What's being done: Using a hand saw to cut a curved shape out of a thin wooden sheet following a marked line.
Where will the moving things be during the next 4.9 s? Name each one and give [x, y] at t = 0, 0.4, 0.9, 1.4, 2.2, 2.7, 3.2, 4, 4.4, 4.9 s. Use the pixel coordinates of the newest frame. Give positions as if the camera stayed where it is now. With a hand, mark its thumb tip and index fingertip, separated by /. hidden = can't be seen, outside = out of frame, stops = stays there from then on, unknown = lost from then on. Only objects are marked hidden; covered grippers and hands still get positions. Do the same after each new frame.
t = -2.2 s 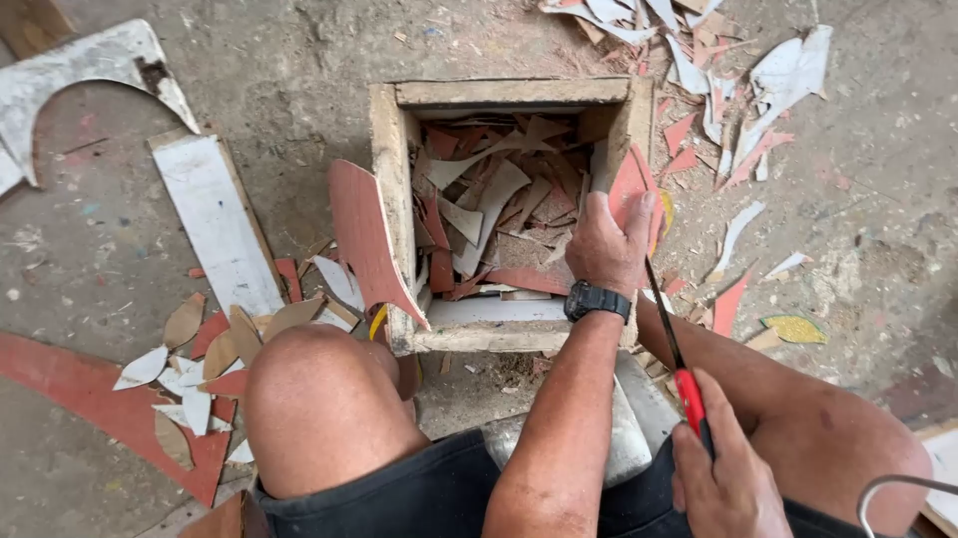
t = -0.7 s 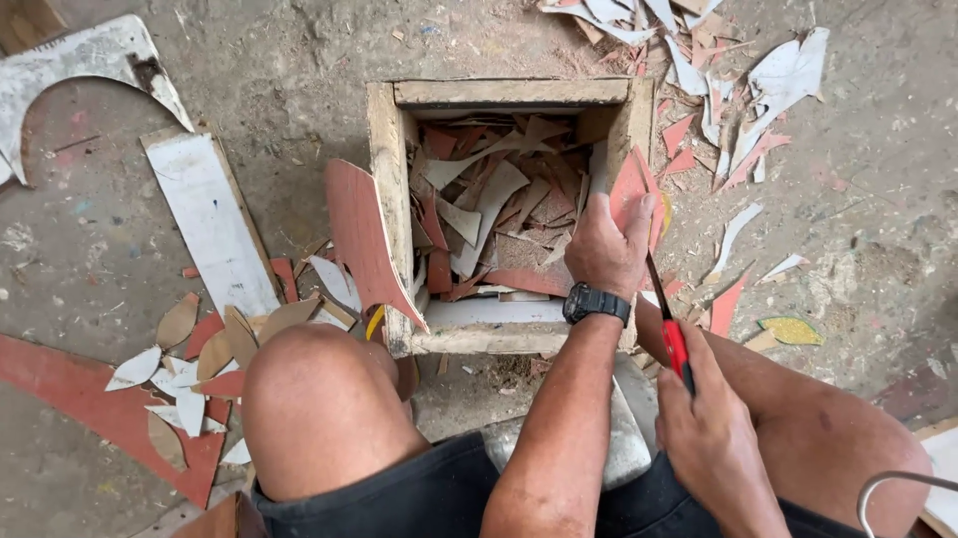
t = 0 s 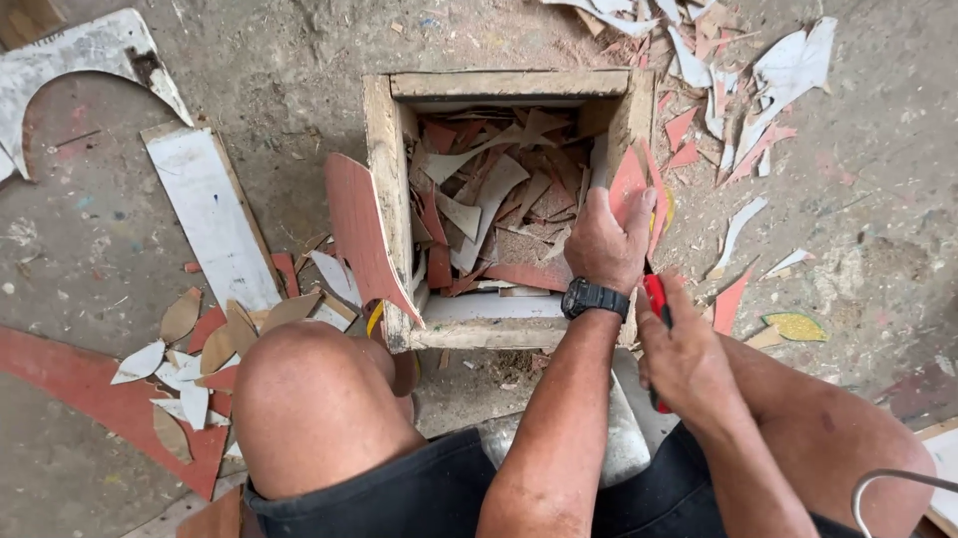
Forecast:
red-handled hand saw: [653, 284] [688, 374] [667, 311] [668, 333] [655, 299] [650, 298] [644, 289] [738, 353] [760, 409] [806, 437]
small red leaf-shaped wood piece: [629, 188] [635, 187] [631, 193] [633, 193] [634, 183] [632, 192] [633, 191] [684, 425] [723, 508] [721, 512]
left hand: [654, 193]/[615, 205] [654, 193]/[618, 212] [654, 198]/[617, 213] [656, 197]/[619, 210] [657, 197]/[616, 207] [654, 192]/[617, 206] [660, 194]/[618, 208] [730, 386]/[713, 378] outside/[721, 512] outside/[662, 522]
right hand: [645, 317]/[656, 279] [688, 430]/[695, 370] [668, 342]/[668, 306] [664, 375]/[659, 335] [651, 350]/[658, 296] [649, 336]/[648, 293] [645, 343]/[644, 337] [742, 412]/[711, 371] [754, 447]/[752, 419] [753, 477]/[766, 444]

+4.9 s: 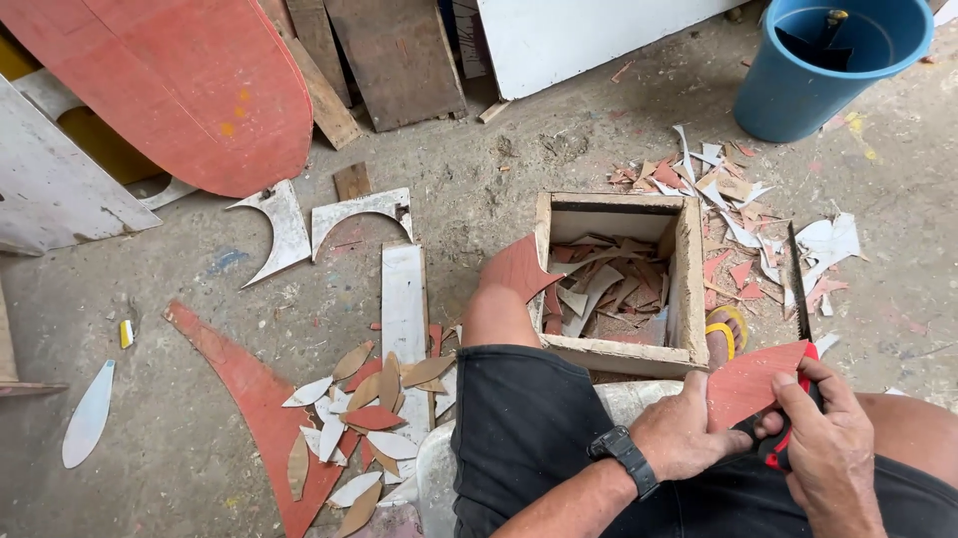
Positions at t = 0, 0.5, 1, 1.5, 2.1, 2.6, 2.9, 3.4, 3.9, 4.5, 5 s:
red-handled hand saw: [805, 338] [812, 354] [816, 326] [814, 323] [824, 322] [890, 345] [885, 345] [879, 355] [866, 348] [861, 345] [856, 351]
small red leaf-shaped wood piece: [753, 383] [756, 395] [762, 378] [761, 387] [718, 332] [313, 369] [342, 392] stops
red plywood sheet with traced outlines: [518, 269] [518, 269] [518, 269] [518, 269] [518, 269] [518, 269] [518, 269] [511, 267] [510, 237] [591, 239] [596, 246]
left hand: [751, 446]/[710, 391] [758, 430]/[723, 354] [721, 414]/[721, 431] [739, 421]/[738, 439] [689, 376]/[693, 381] [371, 378]/[385, 379] [402, 314]/[418, 330] [552, 292]/[547, 283] [568, 231]/[576, 242] [686, 353]/[701, 337] [605, 346]/[594, 344]
right hand: [779, 375]/[787, 360] [787, 386]/[793, 371] [799, 362]/[803, 346] [801, 367]/[804, 347] [804, 358]/[810, 331] [843, 373]/[852, 346] [838, 376]/[850, 350] [833, 387]/[850, 357] [823, 387]/[838, 353] [820, 389]/[833, 354] [822, 385]/[857, 342]

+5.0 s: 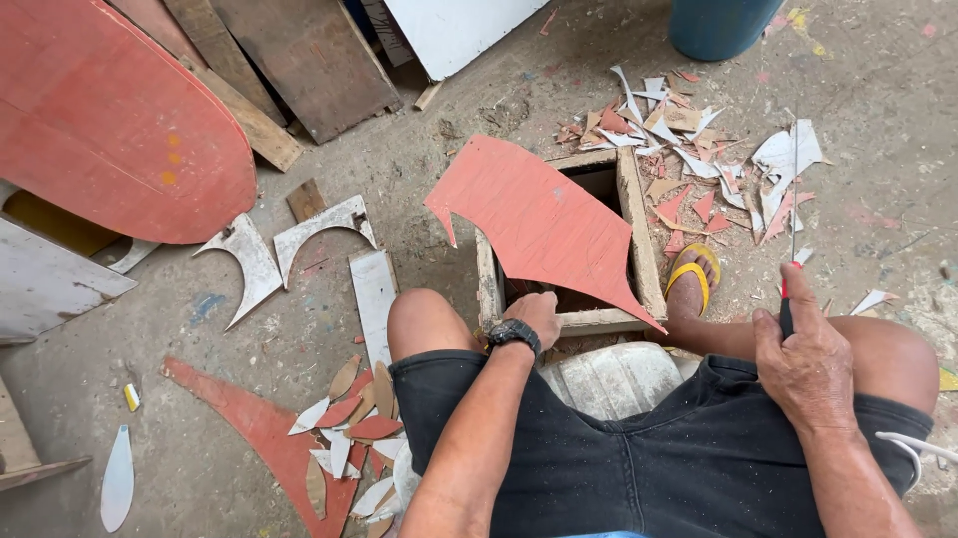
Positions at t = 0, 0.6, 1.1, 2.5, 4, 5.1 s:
red-handled hand saw: [789, 275] [763, 266] [758, 273] [746, 276] [741, 271] [737, 268]
left hand: [560, 317]/[550, 317] [567, 312]/[558, 298] [557, 275]/[533, 260] [531, 268]/[520, 274] [520, 254]/[504, 269] [523, 269]/[512, 284]
right hand: [762, 316]/[789, 265] [744, 317]/[778, 264] [743, 318]/[776, 270] [732, 319]/[760, 275] [730, 314]/[757, 273] [728, 309]/[753, 272]

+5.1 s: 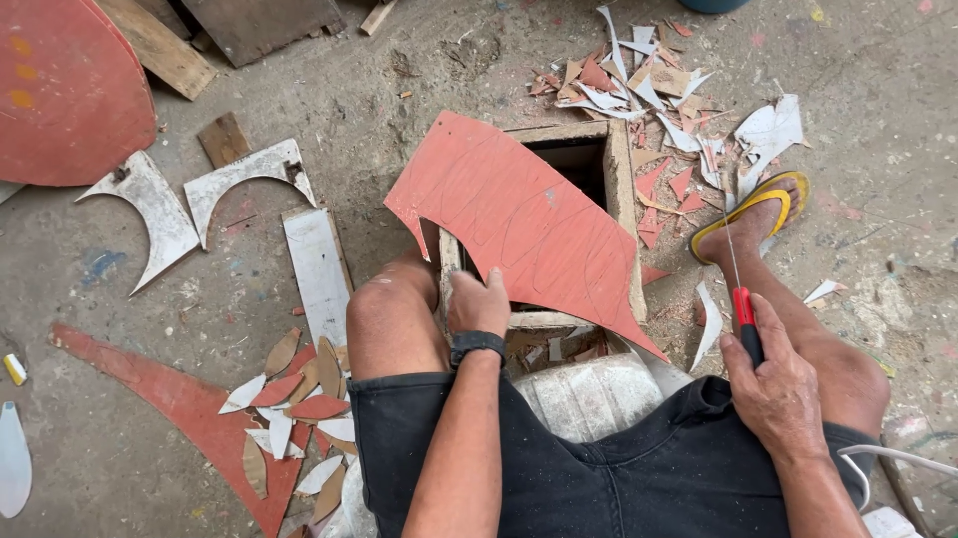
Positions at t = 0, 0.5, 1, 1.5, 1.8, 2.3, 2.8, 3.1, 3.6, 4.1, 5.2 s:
red-handled hand saw: [741, 293] [682, 295] [665, 281] [666, 285] [664, 288] [671, 307] [670, 304] [658, 291] [634, 249] [668, 298] [632, 244]
red plywood sheet with traced outlines: [512, 217] [503, 213] [495, 203] stops
left hand: [498, 268]/[482, 281] [597, 227]/[593, 196] [582, 226]/[588, 193] [588, 215]/[589, 188] [589, 217]/[590, 195] [597, 217]/[590, 195] [597, 218]/[590, 196] [596, 216]/[589, 195] stops
right hand: [728, 340]/[756, 297] [687, 341]/[698, 296] [673, 323]/[683, 283] [673, 326]/[684, 284] [673, 333]/[683, 289] [682, 349]/[686, 305] [684, 345]/[686, 302] [668, 328]/[672, 290] [642, 277]/[642, 245] [675, 329]/[679, 294] [639, 275]/[643, 244]

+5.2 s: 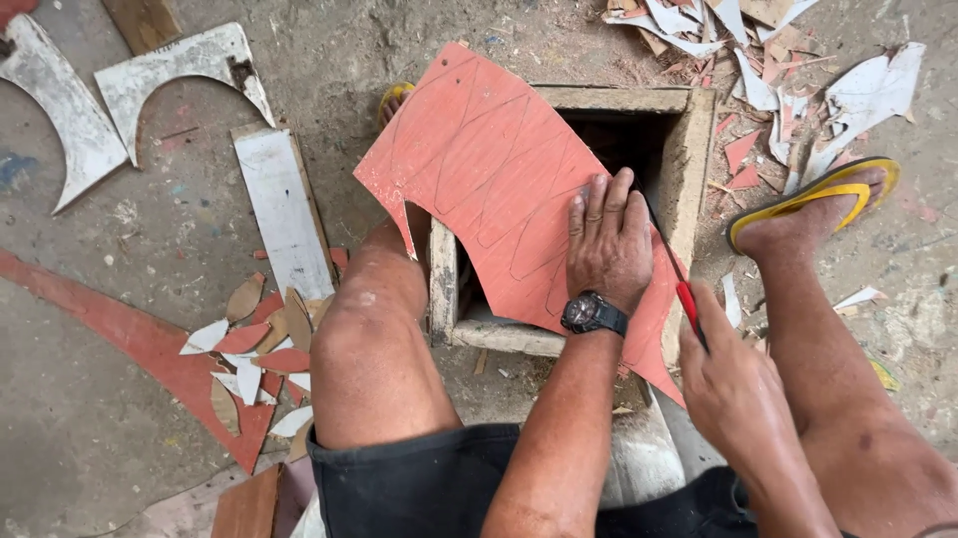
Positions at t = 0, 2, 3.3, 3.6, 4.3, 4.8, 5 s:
red-handled hand saw: [684, 288] [709, 331] [723, 384] [685, 312] [694, 336] [675, 292] [702, 354]
right hand: [687, 338]/[697, 286] [716, 400]/[717, 337] [735, 450]/[727, 389] [694, 373]/[696, 312] [708, 320]/[713, 259] [681, 342]/[683, 289] [689, 344]/[702, 273]

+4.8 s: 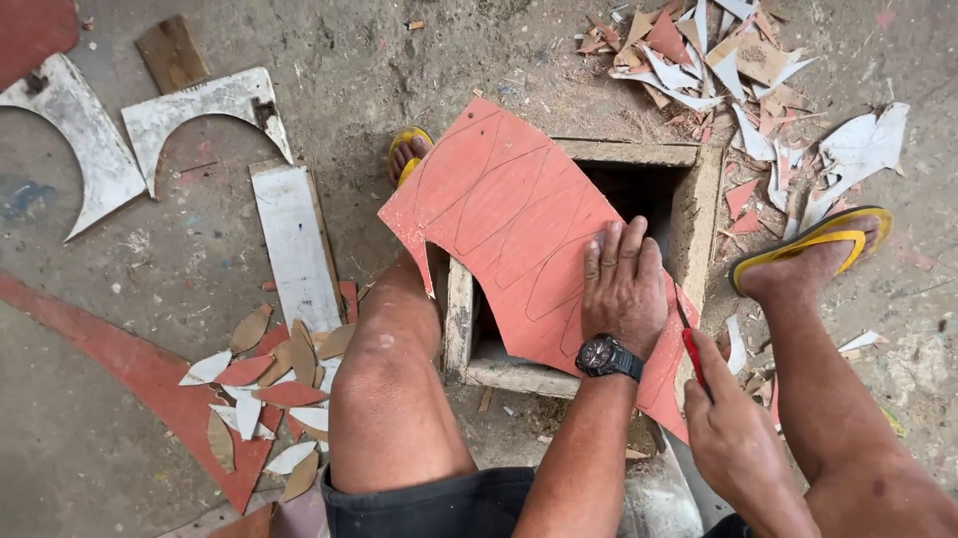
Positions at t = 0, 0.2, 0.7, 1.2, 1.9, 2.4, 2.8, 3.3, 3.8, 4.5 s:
red-handled hand saw: [689, 335] [723, 399] [700, 353] [699, 372] [699, 353] [769, 509] [696, 360] [694, 352] [767, 499] [744, 470]
left hand: [654, 267]/[650, 241] [646, 260]/[651, 241] [650, 267]/[651, 240] [653, 259]/[649, 238] [594, 355]/[656, 302] [623, 401]/[655, 304] [620, 404]/[660, 308] [603, 368]/[658, 295] [603, 354]/[661, 298] [605, 371]/[658, 296]
right hand: [697, 385]/[695, 332] [710, 389]/[718, 319] [706, 409]/[709, 352] [706, 422]/[707, 363] [707, 408]/[706, 346] outside/[779, 509] [705, 410]/[708, 353] [698, 397]/[709, 348] outside/[777, 501] [752, 534]/[752, 457]

